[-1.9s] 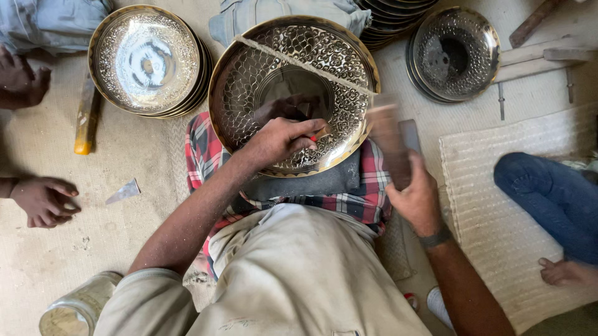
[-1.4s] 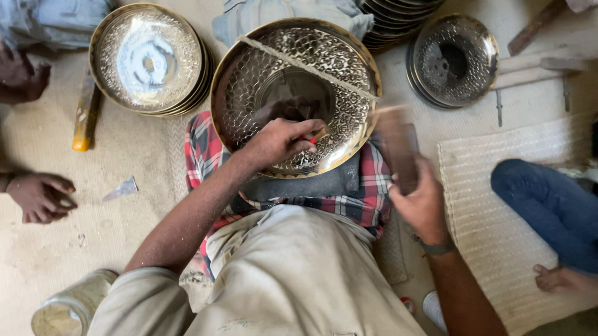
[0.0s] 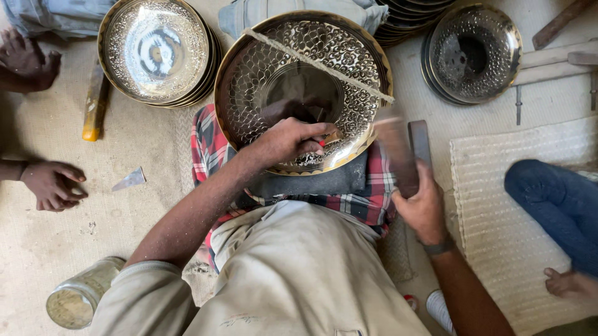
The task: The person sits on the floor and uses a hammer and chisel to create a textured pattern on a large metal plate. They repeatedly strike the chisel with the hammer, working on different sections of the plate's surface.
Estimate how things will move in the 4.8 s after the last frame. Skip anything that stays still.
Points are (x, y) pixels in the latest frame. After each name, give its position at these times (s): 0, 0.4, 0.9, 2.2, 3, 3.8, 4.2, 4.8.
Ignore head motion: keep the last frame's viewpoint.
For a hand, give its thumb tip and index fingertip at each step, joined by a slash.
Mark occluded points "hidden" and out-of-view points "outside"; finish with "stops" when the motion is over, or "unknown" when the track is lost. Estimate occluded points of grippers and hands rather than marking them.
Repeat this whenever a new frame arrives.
wooden bar mallet: (399, 161) (405, 157) (381, 174) (379, 178) (408, 175) (414, 177) (387, 167) (389, 149)
small chisel with red band: (325, 141) (324, 142) (322, 145) (323, 153) (325, 153) (306, 130) (315, 130) (315, 127)
left hand: (321, 150)/(335, 126) (320, 151)/(335, 129) (317, 153)/(335, 131) (318, 160)/(341, 142) (319, 161)/(341, 144) (310, 141)/(319, 115) (316, 142)/(325, 115) (315, 140)/(327, 115)
right hand: (396, 188)/(413, 156) (398, 187)/(417, 156) (393, 203)/(401, 172) (386, 206)/(401, 181) (392, 203)/(408, 183) (388, 202)/(410, 182) (381, 193)/(400, 166) (388, 177)/(406, 145)

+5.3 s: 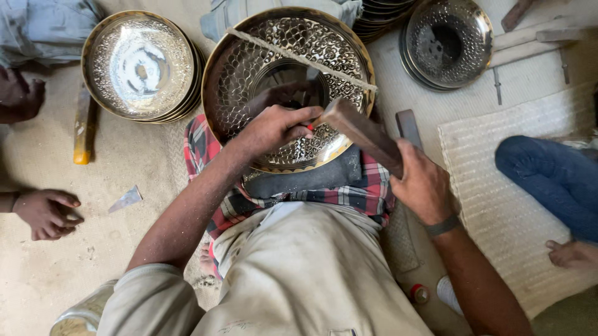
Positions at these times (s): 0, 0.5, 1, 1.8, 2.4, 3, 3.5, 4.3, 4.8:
wooden bar mallet: (376, 146) (382, 135) (400, 135) (373, 150) (384, 138) (403, 132) (381, 144) (402, 133) (388, 142)
small chisel with red band: (312, 125) (310, 122) (311, 125) (310, 129) (305, 127) (306, 131) (307, 132) (302, 133) (303, 136)
left hand: (313, 136)/(322, 109) (313, 133)/(321, 107) (312, 139)/(320, 110) (309, 137)/(321, 111) (308, 138)/(315, 110) (306, 142)/(315, 116) (304, 142)/(317, 117) (302, 145)/(312, 118) (301, 146)/(312, 119)

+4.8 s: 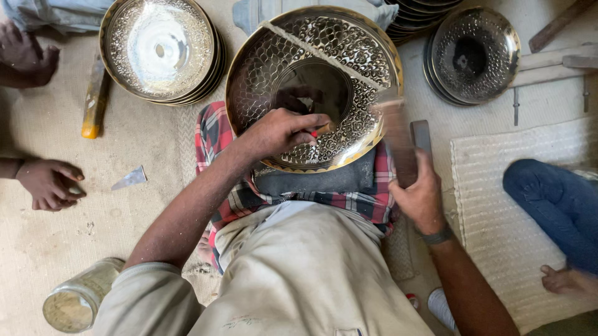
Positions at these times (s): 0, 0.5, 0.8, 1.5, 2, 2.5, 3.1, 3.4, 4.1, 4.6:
wooden bar mallet: (400, 149) (382, 159) (436, 145) (365, 130) (327, 97) (332, 127) (333, 126) (349, 134) (361, 130) (339, 130)
small chisel with red band: (317, 133) (316, 134) (317, 132) (269, 165) (272, 165) (272, 164) (272, 162) (271, 164) (271, 165) (271, 159)
left hand: (313, 143)/(328, 117) (313, 145)/(329, 121) (313, 143)/(328, 118) (280, 169)/(264, 154) (281, 169)/(265, 153) (281, 169)/(264, 151) stops
right hand: (394, 178)/(408, 147) (391, 184)/(401, 155) (400, 172)/(422, 155) (356, 165)/(373, 123) (352, 144)/(317, 99) (364, 140)/(319, 104) (360, 154)/(325, 103) (370, 141)/(327, 113) (370, 132)/(323, 113) (373, 157)/(338, 108)

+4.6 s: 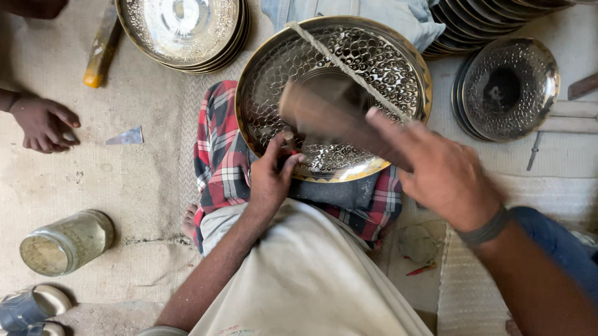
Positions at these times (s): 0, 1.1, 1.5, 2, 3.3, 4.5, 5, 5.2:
wooden bar mallet: (374, 138) (386, 128) (401, 156) (381, 146) (430, 142) (390, 178) (378, 170) (376, 179)
small chisel with red band: (292, 147) (301, 143) (299, 144) (302, 142) (313, 142) stops
left hand: (299, 158)/(288, 135) (304, 154)/(297, 129) (304, 154)/(299, 128) (304, 152)/(300, 126) (310, 154)/(315, 127) (309, 154)/(317, 127) stops
right hand: (401, 173)/(380, 116) (394, 163)/(402, 108) (406, 170)/(392, 119) (406, 176)/(392, 122) (397, 174)/(447, 136) (400, 203)/(397, 154) (386, 205)/(398, 158) (388, 207)/(394, 164)

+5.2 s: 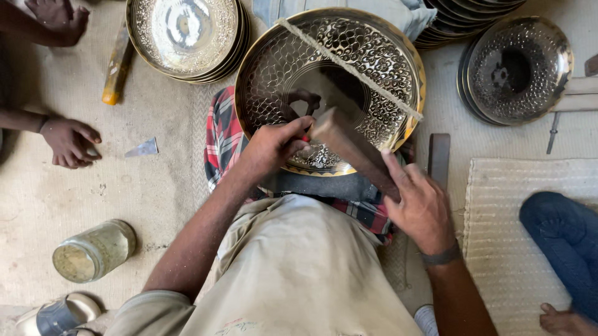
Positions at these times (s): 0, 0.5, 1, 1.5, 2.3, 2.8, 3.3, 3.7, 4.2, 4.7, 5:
wooden bar mallet: (372, 168) (378, 149) (371, 160) (370, 158) (380, 162) (385, 148) (377, 165) (405, 147) (372, 165) (426, 143) (415, 158)
small chisel with red band: (307, 135) (309, 135) (308, 134) (306, 136) (306, 135) (307, 134) (307, 135) (308, 136) (306, 138) (306, 134) (223, 125)
left hand: (304, 147)/(311, 122) (308, 148)/(313, 121) (308, 148)/(314, 122) (308, 147)/(314, 121) (303, 146)/(312, 119) (301, 146)/(311, 120) (307, 146)/(315, 120) (305, 151)/(313, 122) (304, 151)/(313, 121) (306, 147)/(315, 119) (234, 142)/(218, 117)
right hand: (388, 196)/(387, 151) (386, 184)/(399, 135) (389, 197)/(388, 145) (389, 197)/(387, 148) (388, 189)/(383, 143) (387, 187)/(405, 134) (393, 195)/(386, 147) (385, 180)/(419, 135) (383, 195)/(392, 149) (392, 179)/(440, 135) (390, 197)/(416, 164)

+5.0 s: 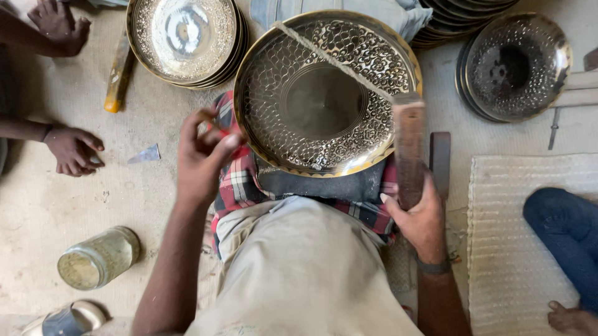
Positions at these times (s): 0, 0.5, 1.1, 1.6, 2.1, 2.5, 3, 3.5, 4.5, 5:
wooden bar mallet: (409, 159) (407, 172) (470, 164) (454, 157) (392, 170) (390, 169) (395, 151) (395, 135) (392, 167) (388, 168)
small chisel with red band: (222, 132) (291, 152) (332, 141) (331, 142) (329, 143) (328, 142) (315, 141) (314, 140) (315, 145) (317, 146)
left hand: (233, 147)/(218, 124) (294, 163)/(290, 137) (328, 154)/(341, 126) (327, 152)/(342, 125) (326, 152)/(343, 128) (326, 147)/(341, 125) (317, 153)/(317, 125) (314, 152)/(316, 125) (314, 156)/(319, 129) (315, 156)/(320, 129)
right hand: (388, 198)/(411, 165) (385, 204)/(410, 174) (407, 186)/(438, 173) (404, 190)/(429, 167) (400, 204)/(413, 173) (396, 207)/(409, 175) (398, 184)/(416, 149) (400, 177)/(411, 138) (403, 192)/(404, 154) (403, 196)/(407, 158)

